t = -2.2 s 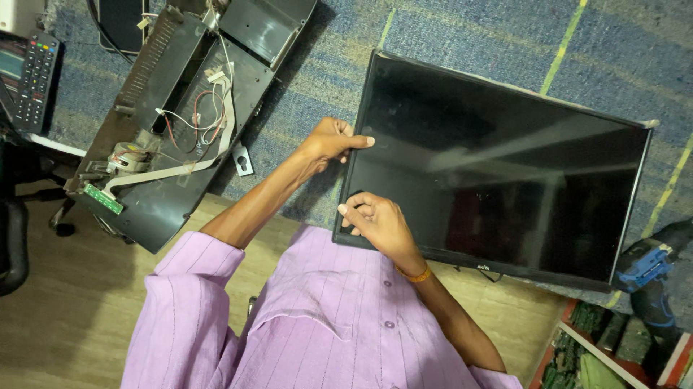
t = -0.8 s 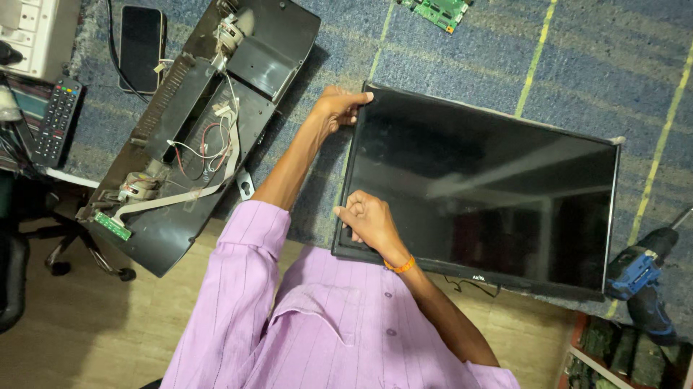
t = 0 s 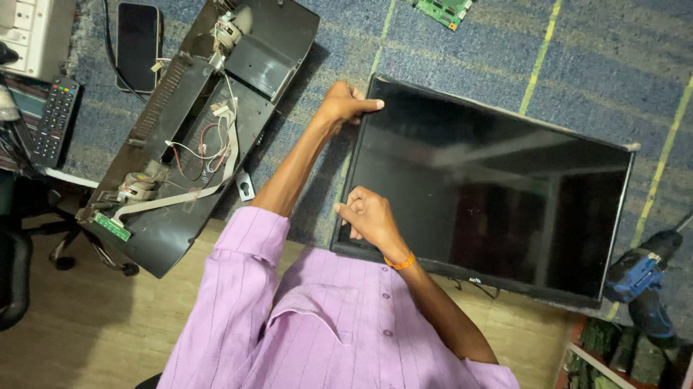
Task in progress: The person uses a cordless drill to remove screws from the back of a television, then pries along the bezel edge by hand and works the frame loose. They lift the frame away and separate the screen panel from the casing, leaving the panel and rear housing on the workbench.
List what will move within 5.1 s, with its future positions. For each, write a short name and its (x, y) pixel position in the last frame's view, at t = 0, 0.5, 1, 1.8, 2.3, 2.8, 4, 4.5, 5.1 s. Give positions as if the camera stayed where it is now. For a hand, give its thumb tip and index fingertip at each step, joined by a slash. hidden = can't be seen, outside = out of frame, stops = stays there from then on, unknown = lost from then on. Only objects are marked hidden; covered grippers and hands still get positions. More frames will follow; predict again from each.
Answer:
black flat-screen television with bezel: (484, 191) (483, 190) (476, 196) (455, 187) (448, 190) (422, 189) (425, 188) (423, 187) (423, 198)
left hand: (383, 101)/(362, 105) (380, 102)/(358, 107) (384, 119)/(374, 100) (448, 272)/(472, 259) (504, 281)/(506, 264) (538, 284)/(540, 271) (535, 257)/(536, 248) (527, 260)/(532, 254) (535, 260)/(545, 245)
right hand: (337, 207)/(349, 213) (336, 208)/(348, 215) (328, 212)/(336, 209) (582, 292)/(596, 291) (552, 274)/(551, 265) (529, 286)/(530, 281) (534, 256)/(539, 251) (522, 262)/(528, 260) (524, 266)/(531, 259)

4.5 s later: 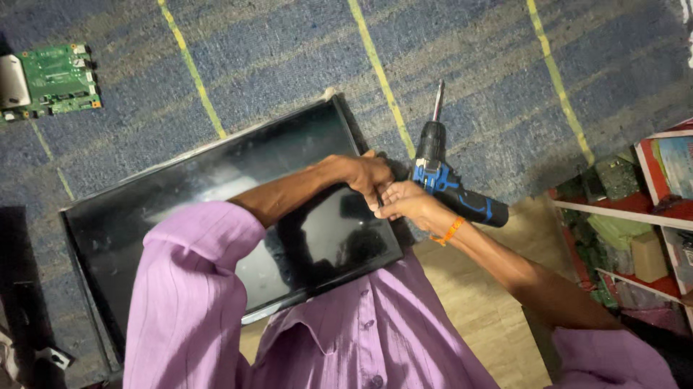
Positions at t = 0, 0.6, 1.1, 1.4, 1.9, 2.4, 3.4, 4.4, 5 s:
black flat-screen television with bezel: (230, 227) (238, 235) (236, 237) (238, 239) (240, 237) (241, 234) (240, 238) (247, 238) (245, 243)
left hand: (370, 214)/(380, 201) (375, 211)/(378, 189) (362, 176)/(367, 163) (363, 182)/(367, 168) (363, 170)/(368, 149) (334, 94)/(315, 94) (323, 106)/(311, 104) (320, 118)/(305, 111) (348, 109)/(341, 102)
right hand: (377, 214)/(383, 207) (383, 214)/(386, 203) (357, 173)/(361, 167) (365, 180)/(367, 175) (367, 175)/(371, 166) (346, 130)/(351, 121) (332, 105)/(328, 90) (326, 122)/(315, 108) (344, 112)/(346, 103)

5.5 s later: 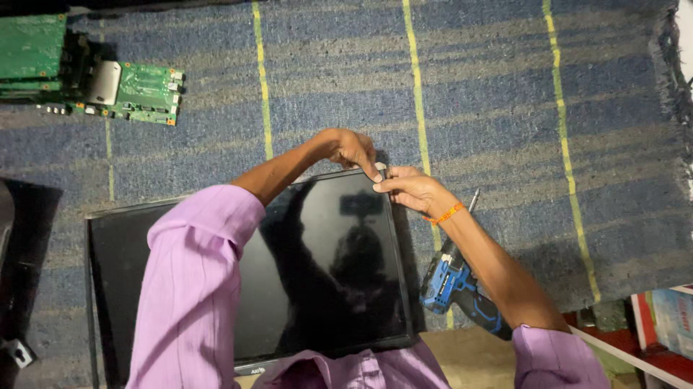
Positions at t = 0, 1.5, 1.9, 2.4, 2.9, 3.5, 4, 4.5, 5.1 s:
black flat-screen television with bezel: (249, 279) (249, 282) (249, 284) (247, 285) (251, 283) (272, 259) (280, 256) (270, 264) (267, 261)
left hand: (383, 184)/(371, 179) (379, 189)/(363, 181) (377, 191)/(361, 183) (380, 192)/(364, 185) (381, 188)/(363, 179) (171, 257)/(148, 259) (112, 323)/(109, 339) (141, 315)/(132, 332) (161, 188)/(153, 173)
right hand: (376, 186)/(378, 179) (379, 195)/(384, 186) (378, 196)/(381, 186) (381, 196)/(379, 185) (380, 193)/(381, 181) (400, 239)/(405, 217) (415, 244)/(421, 225) (213, 204)/(209, 186) (168, 205)/(168, 196)

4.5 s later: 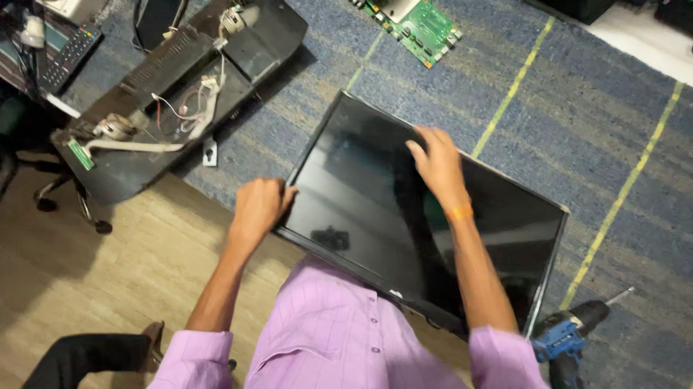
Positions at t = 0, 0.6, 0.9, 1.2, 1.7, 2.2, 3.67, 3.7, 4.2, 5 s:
left hand: (297, 188)/(279, 196) (375, 107)/(378, 92) (375, 126)/(372, 119) (374, 125)/(373, 118) (371, 121)/(368, 116) (351, 131)/(330, 131) (353, 138)/(334, 139) (353, 139)/(335, 139) (356, 136)/(339, 136) (350, 128)/(337, 131)
right hand: (411, 146)/(419, 131) (364, 122)/(365, 115) (368, 129)/(371, 122) (371, 129)/(377, 119) (371, 125)/(378, 116) (384, 130)/(390, 122) (351, 124)/(356, 113) (352, 125)/(357, 113) (362, 123)/(366, 105) (410, 152)/(408, 139)

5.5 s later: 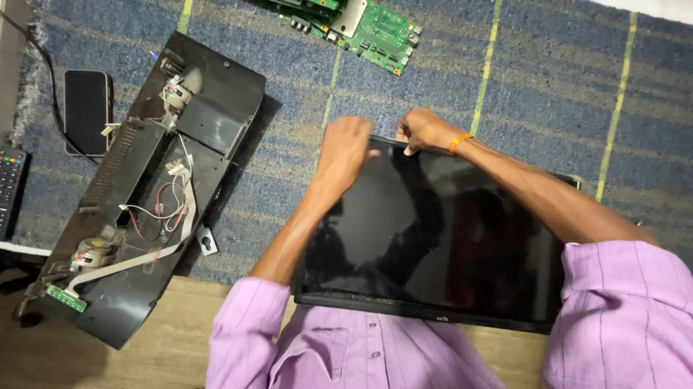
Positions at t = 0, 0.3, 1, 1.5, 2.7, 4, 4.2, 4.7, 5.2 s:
left hand: (373, 156)/(362, 131) (402, 150)/(386, 146) (395, 155)/(386, 145) (393, 160)/(389, 150) (361, 145)/(352, 137) (354, 148)/(357, 141) (352, 148)/(355, 141) (351, 148)/(355, 141) (402, 154)/(399, 145)
right hand: (403, 158)/(396, 137) (398, 159)/(392, 143) (394, 156)/(389, 148) (396, 160)/(394, 146) (385, 150)/(385, 140) (389, 162)/(389, 144) (410, 165)/(410, 150) (413, 159)/(416, 150) (412, 159)/(415, 146)

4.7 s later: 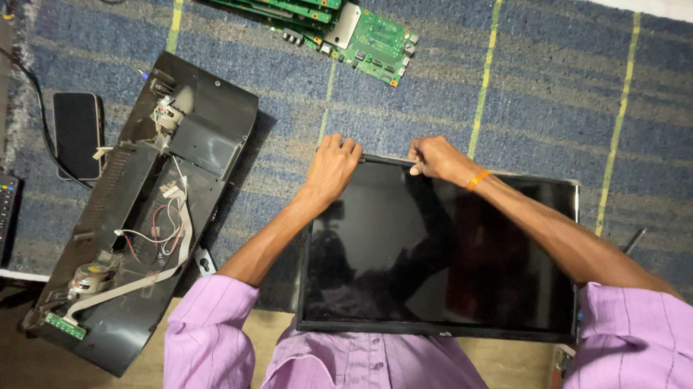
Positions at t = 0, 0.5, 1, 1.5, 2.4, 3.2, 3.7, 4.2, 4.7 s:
black flat-screen television with bezel: (442, 246) (439, 246) (439, 244) (434, 241) (419, 233) (415, 248) stops
left hand: (348, 159)/(352, 153) (401, 164)/(397, 154) (401, 161)/(401, 158) (422, 166)/(409, 152) (441, 160)/(425, 151) (457, 180)/(452, 167) (456, 177)/(449, 163) (448, 169)/(436, 159) (447, 166)/(435, 158)
right hand: (412, 167)/(415, 159) (412, 167)/(414, 155) (418, 166)/(418, 158) (453, 161)/(454, 156) (448, 161)/(447, 155) (453, 176)/(446, 170) (454, 171)/(452, 162) stops

